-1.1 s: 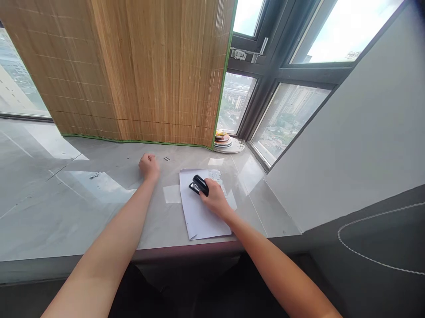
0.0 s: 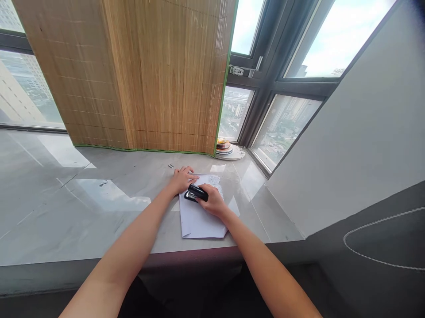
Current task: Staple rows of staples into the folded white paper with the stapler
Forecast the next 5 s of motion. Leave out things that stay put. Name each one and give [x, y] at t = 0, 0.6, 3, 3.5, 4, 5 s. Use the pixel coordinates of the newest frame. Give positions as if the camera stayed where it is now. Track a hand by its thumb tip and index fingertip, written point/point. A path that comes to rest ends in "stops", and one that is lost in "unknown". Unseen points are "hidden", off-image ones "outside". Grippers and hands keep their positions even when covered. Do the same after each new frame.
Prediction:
left hand: [195, 179]/[198, 180] [184, 181]/[190, 182] [184, 180]/[189, 184] [185, 183]/[190, 186] [183, 182]/[189, 184] [197, 207]/[185, 187]
right hand: [197, 199]/[195, 191] [218, 182]/[212, 182] unknown

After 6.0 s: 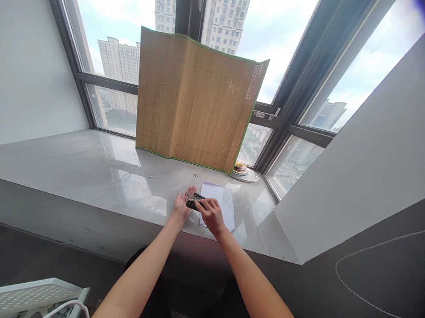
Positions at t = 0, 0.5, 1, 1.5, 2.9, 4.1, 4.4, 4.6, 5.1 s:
black stapler with orange button: [196, 202] [219, 200] [223, 205] [223, 205] [223, 205] [222, 203] [220, 203] [222, 202] [222, 206]
strip of silver staples: [195, 175] [195, 175] [195, 175] [195, 175] [195, 175] [199, 193] [203, 193] [206, 194] [209, 201]
strip of silver staples: hidden [186, 202] hidden hidden [244, 187] stops
left hand: [182, 192]/[190, 186] [184, 192]/[190, 187] [189, 188]/[203, 188] [192, 187]/[207, 188] [194, 175]/[197, 174] [196, 196]/[201, 196] [202, 192]/[204, 195] [205, 194]/[207, 196] [208, 200]/[209, 202]
right hand: [201, 206]/[193, 203] [220, 204]/[220, 200] [191, 208]/[188, 203] [203, 203]/[197, 206] [240, 200]/[239, 199] [220, 208]/[222, 200] [221, 208]/[221, 199] stops

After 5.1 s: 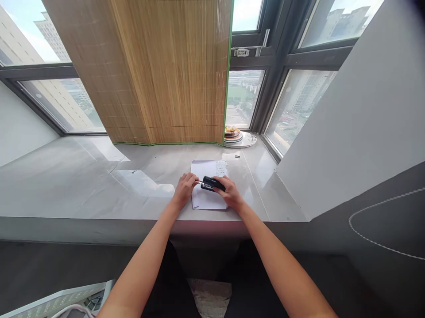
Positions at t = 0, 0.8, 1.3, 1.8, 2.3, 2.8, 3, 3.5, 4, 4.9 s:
black stapler with orange button: [212, 185] [213, 186] [219, 185] [212, 196] [250, 183] [242, 181] [241, 180] [241, 179] [236, 180] [236, 180]
left hand: [197, 181]/[199, 183] [199, 183]/[201, 184] [199, 185]/[202, 185] [206, 200]/[203, 188] [205, 190]/[204, 190] [221, 197]/[227, 188] [223, 198]/[228, 190] [225, 199]/[232, 189] [226, 200]/[235, 188] unknown
right hand: [215, 188]/[211, 179] [214, 188]/[210, 180] [220, 185]/[218, 178] [212, 196]/[207, 189] [250, 183]/[249, 176] [242, 181]/[238, 175] [242, 179]/[237, 173] [244, 178]/[237, 172] [237, 182]/[229, 174] [237, 181]/[229, 175]

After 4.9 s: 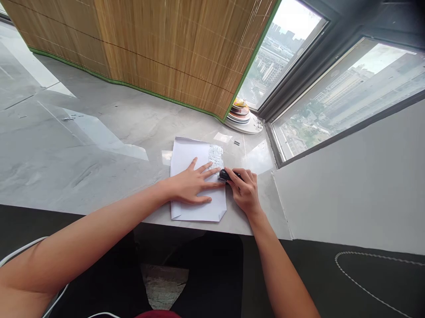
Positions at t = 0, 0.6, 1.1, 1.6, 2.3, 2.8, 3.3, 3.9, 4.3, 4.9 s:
black stapler with orange button: [230, 176] [227, 177] [235, 172] [235, 169] [201, 156] [225, 172] [232, 179] stops
folded white paper: [198, 179] [198, 179] [198, 179] [198, 179] [194, 183] [223, 192] [226, 193] [168, 187] [118, 188] [190, 212]
strip of silver staples: [237, 143] [237, 143] [237, 143] [237, 143] [237, 143] [237, 143] [237, 143] [180, 131] [133, 121] [133, 119]
right hand: [232, 179]/[224, 168] [231, 181]/[218, 167] [243, 174]/[238, 161] [242, 172]/[241, 159] [203, 163]/[205, 164] [228, 179]/[230, 178] [239, 155]/[236, 148] [170, 141]/[173, 134] [123, 134]/[127, 128] [166, 142]/[170, 141]

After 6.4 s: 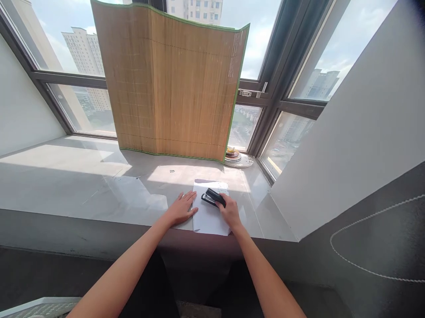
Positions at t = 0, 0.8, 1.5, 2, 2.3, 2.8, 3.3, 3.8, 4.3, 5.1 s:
black stapler with orange button: [213, 198] [212, 202] [191, 200] [189, 205] [203, 200] [210, 199] [211, 203] stops
strip of silver staples: hidden hidden hidden [177, 202] [175, 201] [176, 202] [177, 203] [216, 193] [250, 185] hidden
left hand: [197, 208]/[198, 195] [199, 213]/[196, 192] [170, 192]/[186, 189] [174, 194]/[184, 189] [175, 194]/[183, 189] [177, 195]/[184, 190] [177, 195]/[187, 190] [173, 192]/[188, 189] [178, 195]/[183, 194] [182, 186]/[184, 188]
right hand: [218, 202]/[216, 195] [222, 202]/[224, 205] [198, 203]/[191, 199] [190, 212]/[181, 210] [207, 204]/[203, 197] [212, 202]/[213, 196] [191, 203]/[186, 197] [179, 202]/[176, 205] [253, 184]/[251, 184] [241, 192]/[240, 195]

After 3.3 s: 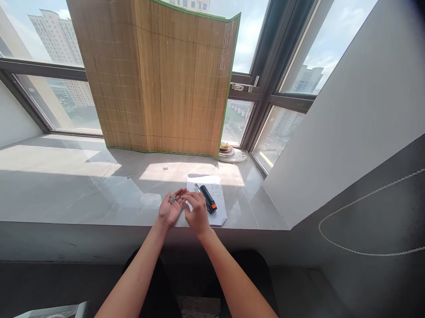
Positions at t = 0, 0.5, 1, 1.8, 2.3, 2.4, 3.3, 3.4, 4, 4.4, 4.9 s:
strip of silver staples: [173, 201] [212, 189] [244, 179] hidden hidden hidden hidden hidden hidden hidden hidden
strip of silver staples: [165, 169] [165, 169] [165, 169] [165, 169] [169, 172] [170, 176] [191, 184] [191, 185] [196, 193] [197, 195] hidden
left hand: [172, 192]/[182, 187] [168, 190]/[183, 186] [173, 193]/[178, 191] [176, 184]/[178, 185] [166, 174]/[169, 177] [168, 177]/[170, 179] [190, 186]/[193, 185] [191, 187]/[193, 186] [196, 193]/[196, 191] [197, 196]/[196, 195] [197, 197]/[197, 196]
right hand: [186, 200]/[182, 194] [175, 200]/[172, 203] [247, 178]/[245, 178] [236, 186]/[235, 189] [235, 186]/[234, 188] [235, 186]/[234, 188] [204, 202]/[206, 189] [205, 201]/[205, 188] [209, 197]/[206, 191] stops

